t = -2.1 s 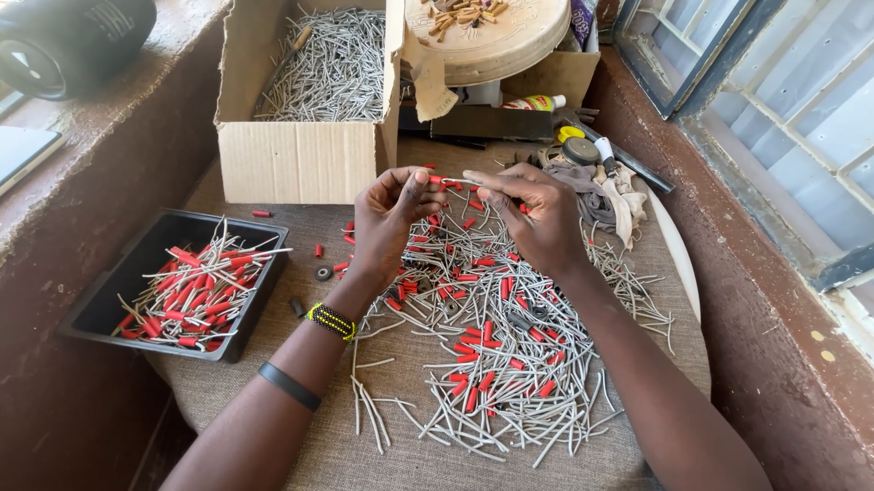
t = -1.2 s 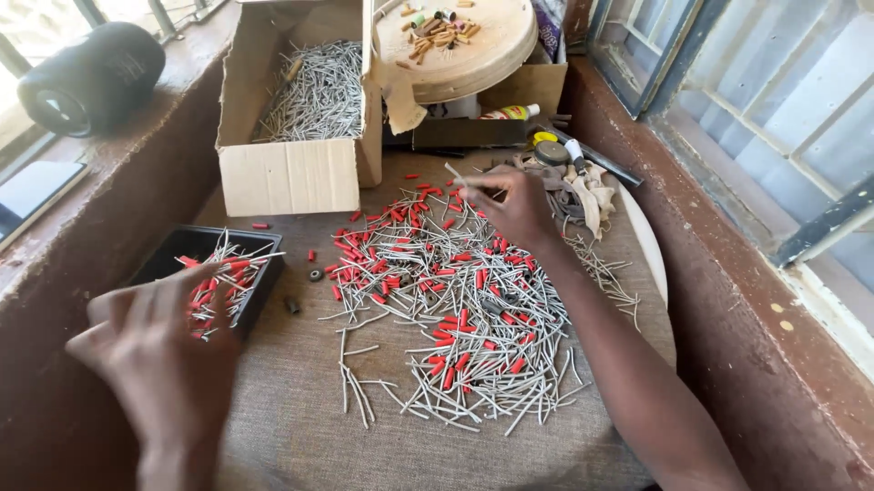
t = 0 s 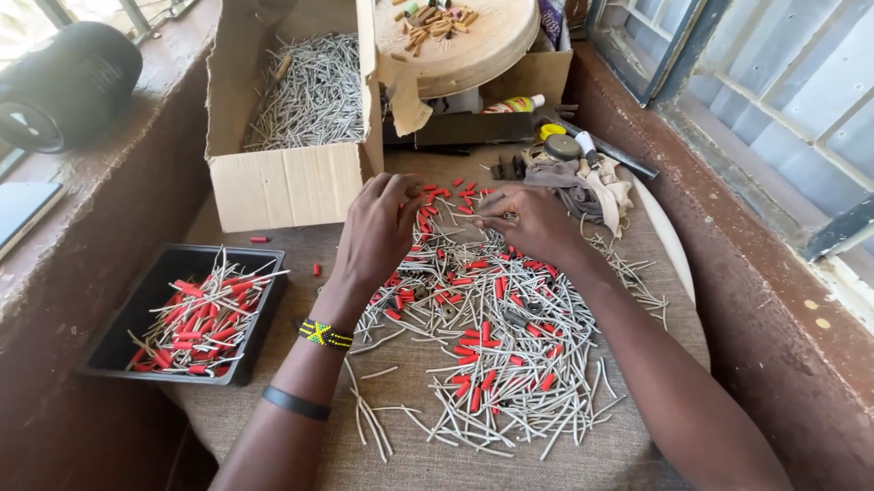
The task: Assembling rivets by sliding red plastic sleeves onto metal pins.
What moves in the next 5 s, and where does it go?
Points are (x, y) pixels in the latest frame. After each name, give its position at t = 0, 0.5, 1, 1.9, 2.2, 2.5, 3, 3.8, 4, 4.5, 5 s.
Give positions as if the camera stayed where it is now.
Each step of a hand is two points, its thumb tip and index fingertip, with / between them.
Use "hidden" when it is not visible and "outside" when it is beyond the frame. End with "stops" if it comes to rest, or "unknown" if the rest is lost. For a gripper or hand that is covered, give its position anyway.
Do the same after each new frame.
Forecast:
grey metal pin: (471, 217) (470, 213) (469, 209) (465, 224) (457, 231) (461, 211) (457, 202) (471, 201) (469, 207) (462, 204) (460, 201)
red plastic sleeve: hidden hidden (423, 190) (419, 192) (427, 196) (426, 197) (439, 198) (451, 205) (454, 209) (443, 204) (442, 202)
left hand: (425, 196)/(420, 188) (434, 211)/(433, 209) (419, 187)/(419, 181) (417, 189)/(417, 185) (424, 194)/(423, 190) (424, 196)/(423, 188) (438, 200)/(434, 188) (442, 207)/(441, 196) (448, 214)/(448, 203) (435, 201)/(438, 197) (435, 201)/(437, 194)
right hand: (486, 224)/(474, 218) (455, 260)/(452, 247) (476, 211)/(465, 205) (464, 215)/(475, 244) (465, 230)/(455, 227) (472, 212)/(462, 218) (471, 197)/(468, 187) (468, 196)/(467, 186) (468, 200)/(466, 188) (480, 191)/(470, 185) (474, 189)/(462, 182)

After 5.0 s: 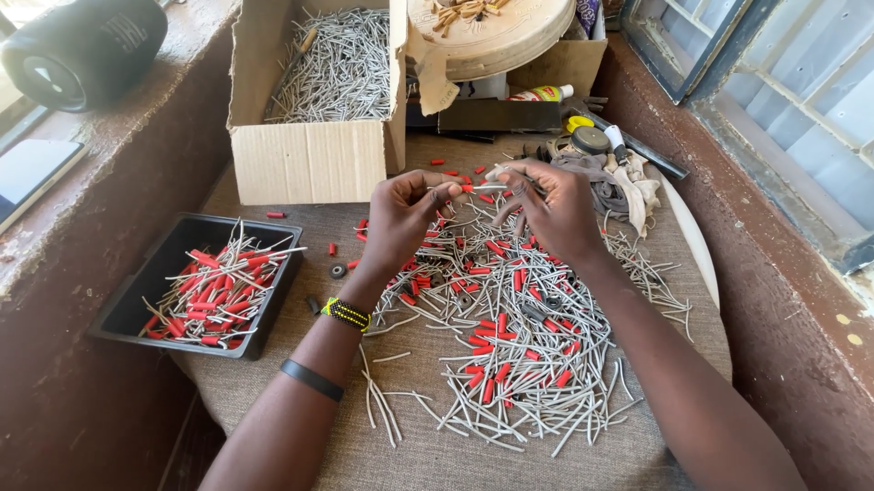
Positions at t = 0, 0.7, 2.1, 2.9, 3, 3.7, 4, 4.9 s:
grey metal pin: (486, 188) (458, 193) (456, 192) (451, 193) (451, 195) (450, 186) (451, 191) (203, 289)
left hand: (460, 187)/(462, 180) (462, 197)/(457, 184) (462, 198)/(460, 187) (471, 199)/(460, 185) (471, 200)/(460, 186) (467, 195)/(458, 180) (463, 203)/(459, 187) (237, 294)/(223, 300)
right hand: (502, 177)/(490, 169) (511, 183)/(499, 172) (505, 179)/(495, 175) (496, 189)/(488, 182) (489, 191)/(487, 181) (491, 191)/(489, 184) (492, 196)/(487, 189) (510, 174)/(492, 179)

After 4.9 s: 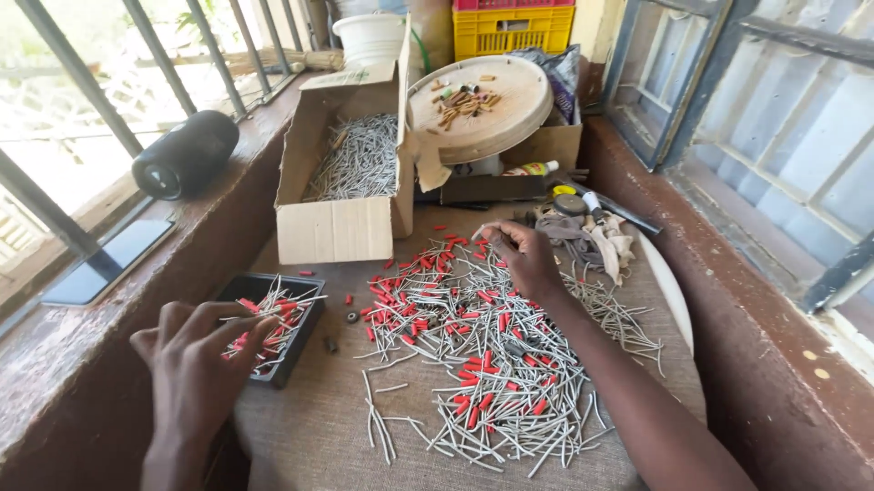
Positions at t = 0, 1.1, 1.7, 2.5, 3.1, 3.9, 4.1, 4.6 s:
left hand: (272, 323)/(262, 328) (426, 277)/(442, 278) (447, 273)/(444, 270) (449, 257)/(454, 250) (459, 252)/(461, 246) (465, 257)/(464, 250) stops
right hand: (485, 231)/(474, 236) (473, 286)/(461, 283) (478, 288)/(480, 281) (480, 258)/(472, 255) (483, 251)/(477, 242) (474, 256)/(468, 248) (478, 253)/(471, 248) (480, 263)/(470, 258)

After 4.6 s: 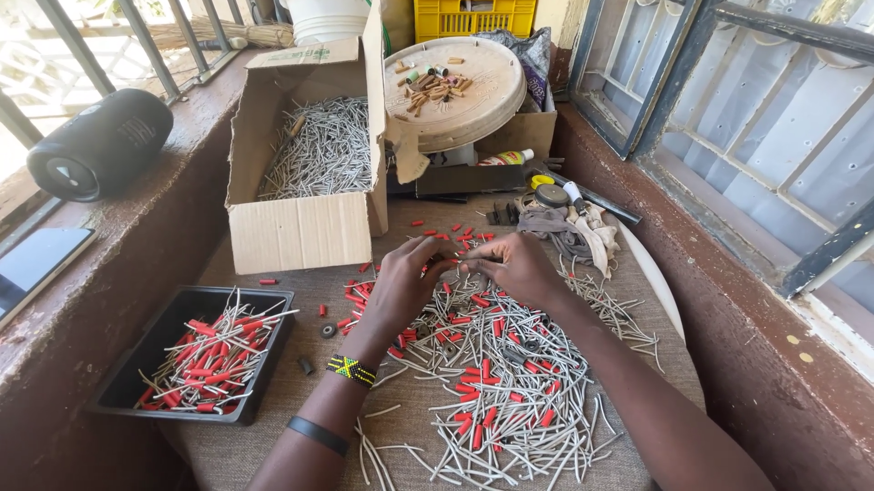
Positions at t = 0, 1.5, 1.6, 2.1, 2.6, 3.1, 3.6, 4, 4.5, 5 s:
grey metal pin: (463, 261) (278, 284) hidden hidden hidden hidden hidden hidden hidden hidden
red plastic sleeve: (455, 258) (260, 284) (194, 326) hidden hidden hidden hidden hidden hidden hidden
grey metal pin: hidden hidden hidden hidden hidden (465, 256) (463, 256) (461, 249) (457, 237) (463, 235)
left hand: (455, 261)/(456, 249) (256, 291)/(256, 262) (198, 332)/(206, 312) (376, 284)/(399, 277) (410, 282)/(417, 285) (408, 287)/(410, 284) (417, 284)/(423, 281) (427, 283)/(431, 267) (435, 228)/(438, 222) (448, 235)/(445, 226)
right hand: (471, 263)/(460, 258) (463, 275)/(455, 263) (446, 281)/(440, 273) (449, 309)/(448, 299) (482, 273)/(484, 265) (476, 265)/(468, 259) (462, 261)/(455, 259) (469, 255)/(464, 236) (468, 245)/(462, 235) (469, 243)/(465, 233)

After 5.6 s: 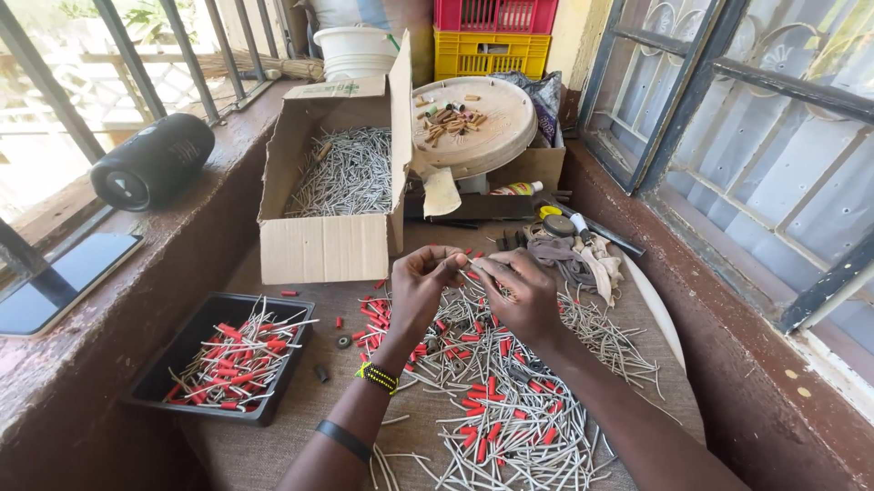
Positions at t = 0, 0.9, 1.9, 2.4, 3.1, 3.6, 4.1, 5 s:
grey metal pin: hidden hidden hidden hidden hidden (461, 312) (468, 278) (472, 271)
left hand: (468, 256)/(465, 256) (458, 255)/(451, 279) (450, 249)/(451, 287) (351, 277)/(360, 293) (406, 268)/(420, 267) (418, 300)/(428, 295) (415, 298)/(428, 298) (460, 278)/(458, 269)
right hand: (478, 264)/(476, 267) (476, 266)/(472, 269) (479, 268)/(468, 263) (517, 245)/(505, 241) (474, 275)/(470, 280) (467, 321)/(465, 320) (481, 286)/(464, 278) (484, 275)/(474, 262)

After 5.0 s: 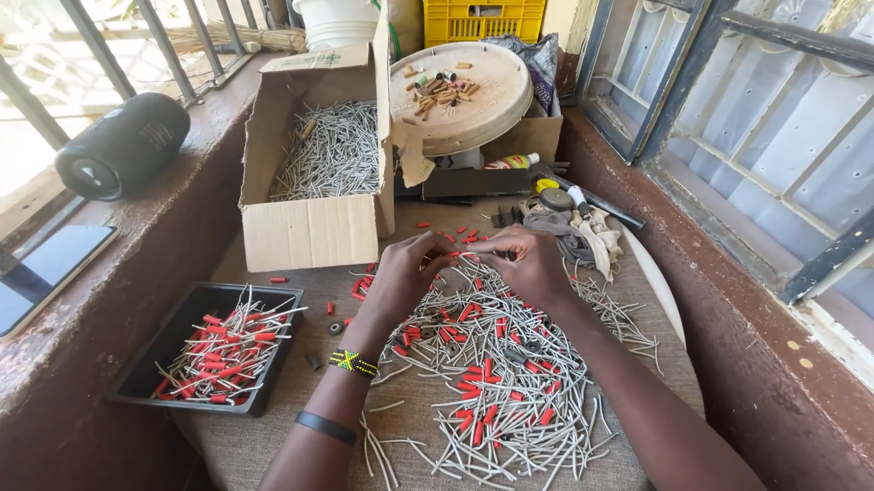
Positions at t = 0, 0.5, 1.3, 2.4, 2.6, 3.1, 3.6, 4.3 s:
grey metal pin: (467, 252) (470, 254) (457, 250) (458, 262) (444, 253) (444, 249) (430, 240) (433, 241)
red plastic sleeve: (453, 254) (457, 256) (446, 249) (452, 261) (450, 255) (441, 249) (427, 240) (432, 241)
left hand: (455, 260)/(452, 250) (455, 257)/(458, 249) (448, 245)/(452, 256) (453, 259)/(456, 264) (452, 261)/(451, 248) (451, 257)/(446, 243) (438, 247)/(432, 237) (443, 248)/(437, 238)
right hand: (479, 255)/(469, 243) (476, 259)/(470, 248) (488, 250)/(464, 250) (463, 262)/(458, 274) (470, 260)/(465, 258) (478, 250)/(461, 234) (476, 268)/(461, 260) (462, 287)/(461, 278)

